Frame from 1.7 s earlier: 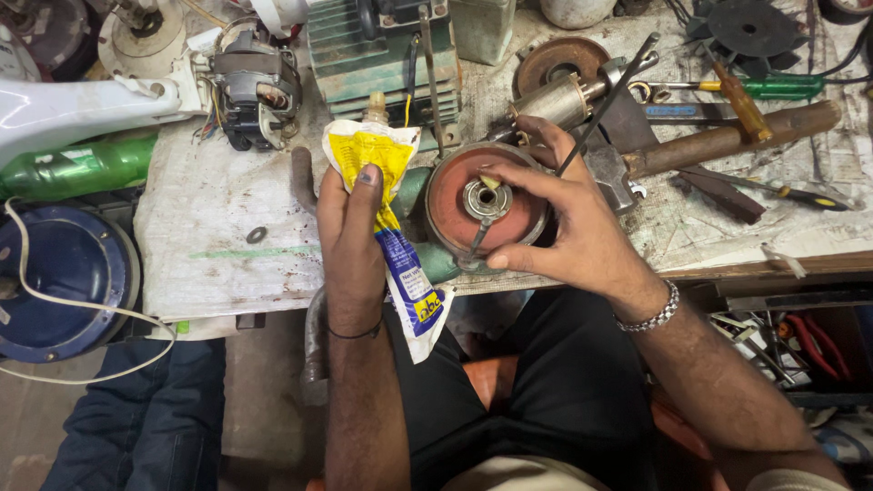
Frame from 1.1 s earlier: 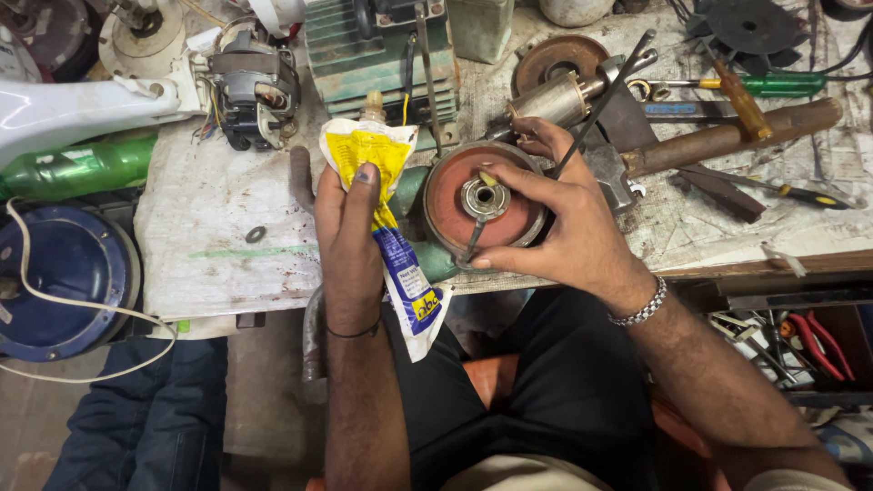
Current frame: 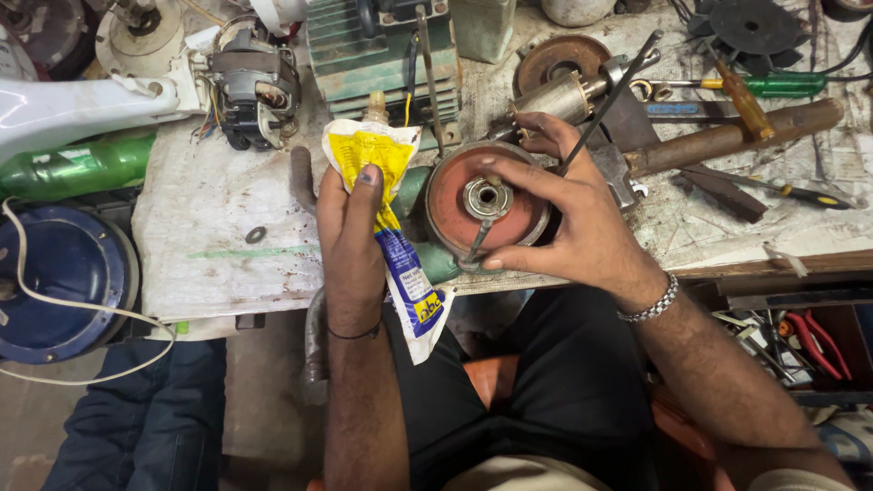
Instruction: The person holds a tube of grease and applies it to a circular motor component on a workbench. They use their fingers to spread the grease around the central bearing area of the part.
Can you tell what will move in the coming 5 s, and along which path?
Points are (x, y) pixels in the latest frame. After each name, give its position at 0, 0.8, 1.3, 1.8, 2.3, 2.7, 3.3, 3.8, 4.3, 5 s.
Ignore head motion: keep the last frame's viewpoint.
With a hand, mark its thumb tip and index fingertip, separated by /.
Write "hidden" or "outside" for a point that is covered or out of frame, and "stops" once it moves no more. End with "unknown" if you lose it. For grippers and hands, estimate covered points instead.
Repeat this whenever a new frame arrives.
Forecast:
right hand: (489, 273)/(490, 166) (488, 271)/(488, 172) (487, 265)/(521, 173) (479, 257)/(504, 173) (471, 253)/(471, 189) (497, 253)/(511, 174) (481, 254)/(504, 171) (495, 251)/(515, 188) (493, 274)/(514, 184) (472, 278)/(508, 176)

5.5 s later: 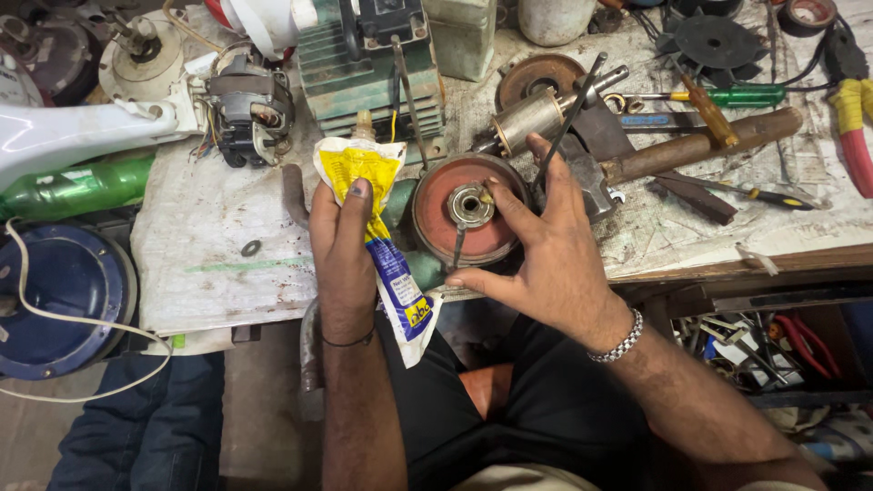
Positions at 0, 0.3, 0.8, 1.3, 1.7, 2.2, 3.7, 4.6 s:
right hand: (452, 285)/(495, 186) (463, 284)/(498, 184) (475, 302)/(500, 200) (474, 281)/(495, 184) (493, 284)/(510, 197) (480, 296)/(483, 192) (478, 312)/(500, 194) (465, 309)/(496, 192)

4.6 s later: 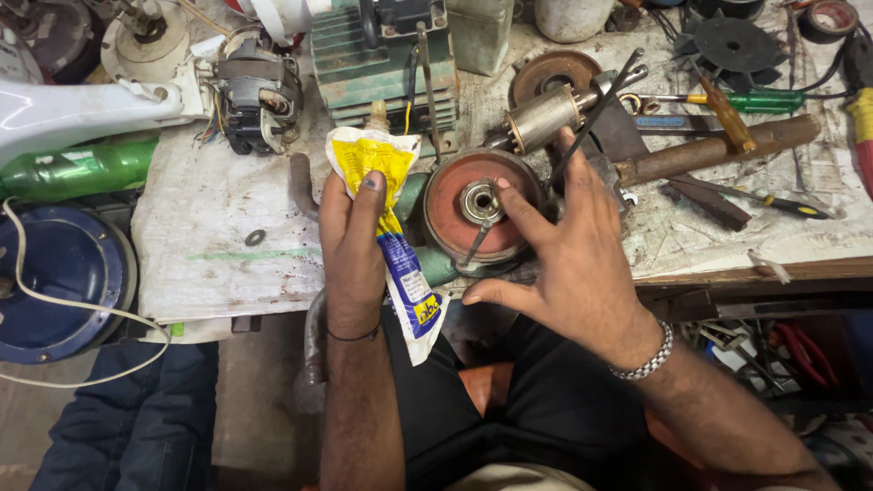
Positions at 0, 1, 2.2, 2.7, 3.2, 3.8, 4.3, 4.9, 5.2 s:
right hand: (470, 307)/(505, 190) (476, 290)/(497, 186) (482, 280)/(483, 190) (475, 292)/(481, 194) (467, 292)/(484, 198) (496, 307)/(495, 205) (488, 307)/(499, 184) (483, 303)/(511, 175) (477, 301)/(500, 182)

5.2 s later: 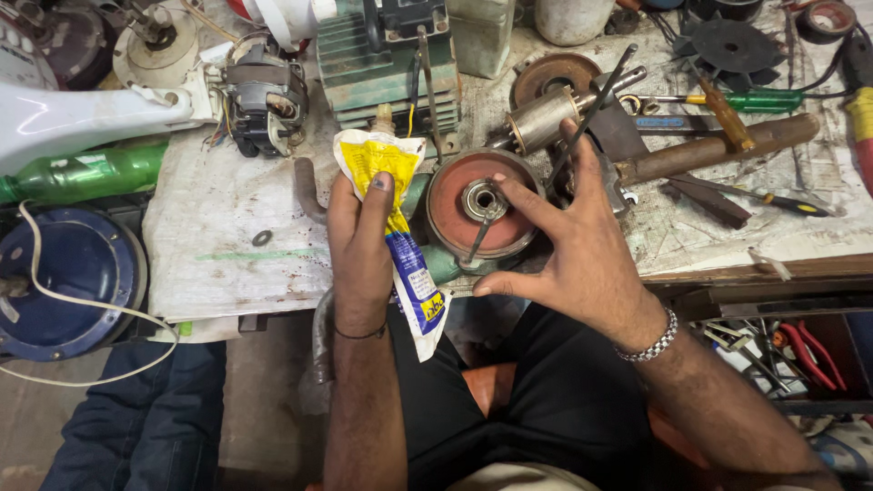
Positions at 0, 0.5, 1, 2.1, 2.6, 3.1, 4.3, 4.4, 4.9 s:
right hand: (480, 300)/(502, 182) (479, 308)/(502, 185) (458, 296)/(494, 178) (476, 300)/(514, 177) (486, 300)/(515, 183) (465, 294)/(487, 195) (491, 296)/(500, 190) (490, 296)/(506, 179) (485, 310)/(510, 188)

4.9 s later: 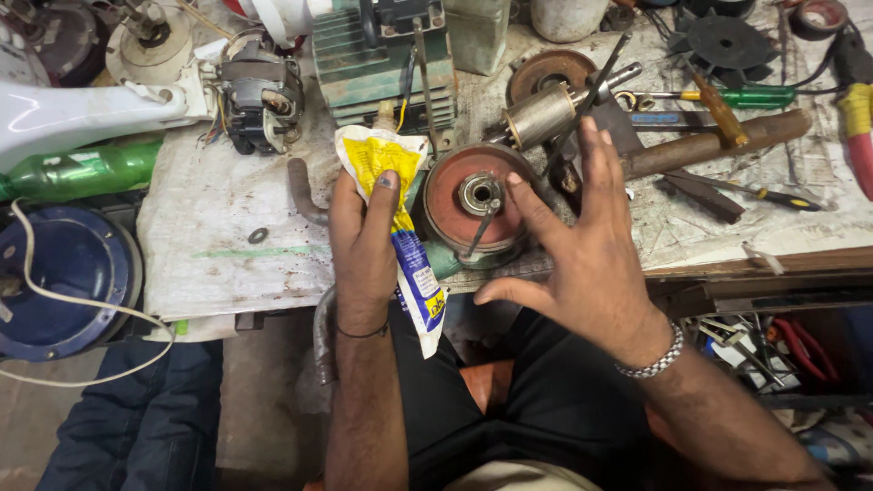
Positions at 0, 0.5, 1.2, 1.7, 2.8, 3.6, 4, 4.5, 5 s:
right hand: (482, 307)/(507, 185) (470, 300)/(496, 205) (479, 294)/(509, 197) (472, 290)/(509, 186) (470, 294)/(513, 193) (452, 288)/(503, 181) (457, 299)/(471, 193) (458, 290)/(469, 179) (478, 302)/(510, 189)

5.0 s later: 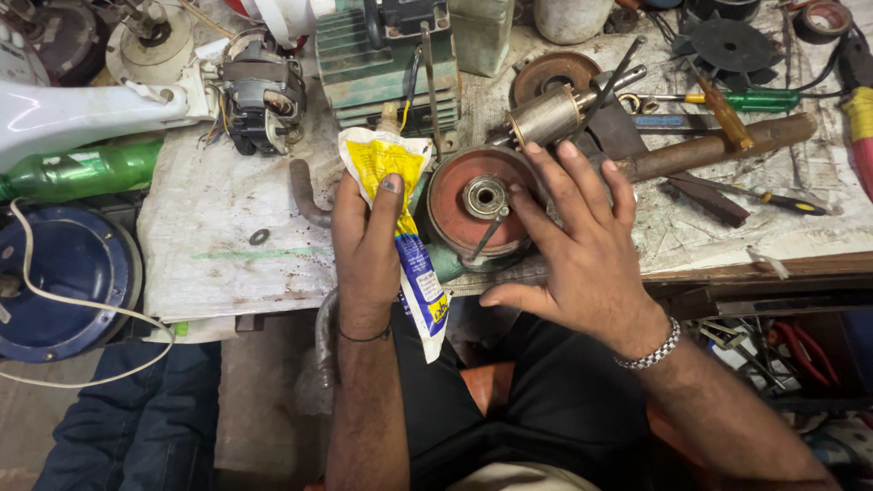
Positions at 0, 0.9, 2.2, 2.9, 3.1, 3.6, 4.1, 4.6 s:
right hand: (481, 305)/(513, 191) (495, 325)/(527, 200) (517, 313)/(546, 233) (534, 328)/(544, 245) (525, 342)/(556, 217) (514, 338)/(535, 222) (556, 275)/(570, 192) (569, 293)/(547, 226)

